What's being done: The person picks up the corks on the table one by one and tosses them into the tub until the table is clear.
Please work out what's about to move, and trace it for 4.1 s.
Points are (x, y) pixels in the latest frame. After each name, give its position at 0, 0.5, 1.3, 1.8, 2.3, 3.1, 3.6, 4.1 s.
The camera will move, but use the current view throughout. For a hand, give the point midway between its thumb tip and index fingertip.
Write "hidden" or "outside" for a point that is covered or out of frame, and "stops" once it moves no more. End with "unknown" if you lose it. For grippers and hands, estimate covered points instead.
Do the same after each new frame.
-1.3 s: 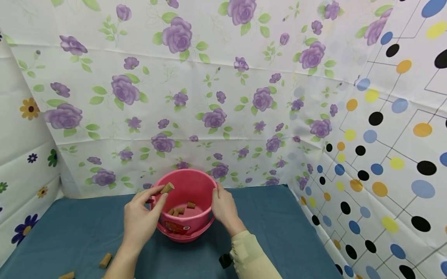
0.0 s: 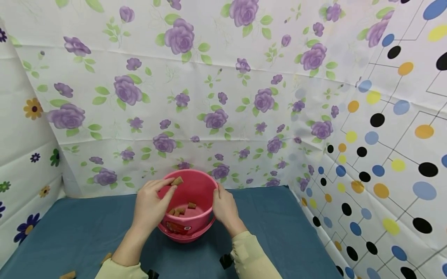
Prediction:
brown cork: (177, 181) (182, 181) (185, 180) (187, 180) (190, 185) hidden hidden hidden
left hand: (174, 182) (181, 181) (184, 181) (186, 181) (188, 182) (188, 184) (185, 188) (179, 195)

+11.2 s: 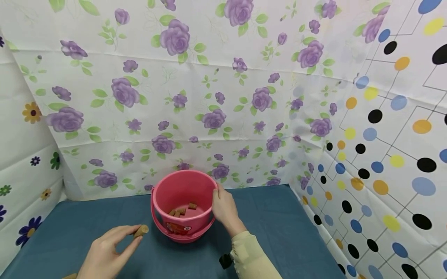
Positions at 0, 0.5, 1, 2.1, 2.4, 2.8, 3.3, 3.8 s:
brown cork: (141, 231) (160, 215) (170, 206) (180, 197) (183, 192) (187, 188) hidden hidden
left hand: (143, 230) (162, 215) (171, 207) (180, 198) (183, 193) (187, 188) stops

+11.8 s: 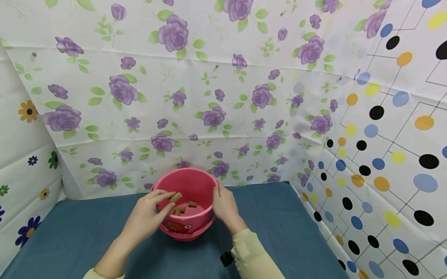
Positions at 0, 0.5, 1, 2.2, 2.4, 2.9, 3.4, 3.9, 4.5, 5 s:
left hand: (175, 198) (177, 199) (177, 199) (176, 197) (177, 195) (178, 189) (174, 190) (170, 190) (156, 195) (136, 209)

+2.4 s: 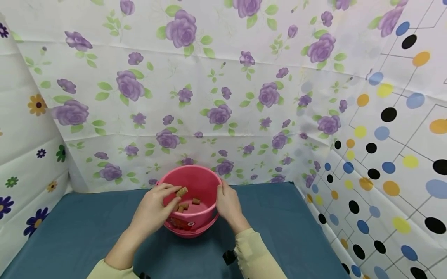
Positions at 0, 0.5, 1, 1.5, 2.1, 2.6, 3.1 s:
left hand: (181, 193) (182, 187) (178, 187) (174, 187) (161, 192) (140, 205) (123, 228)

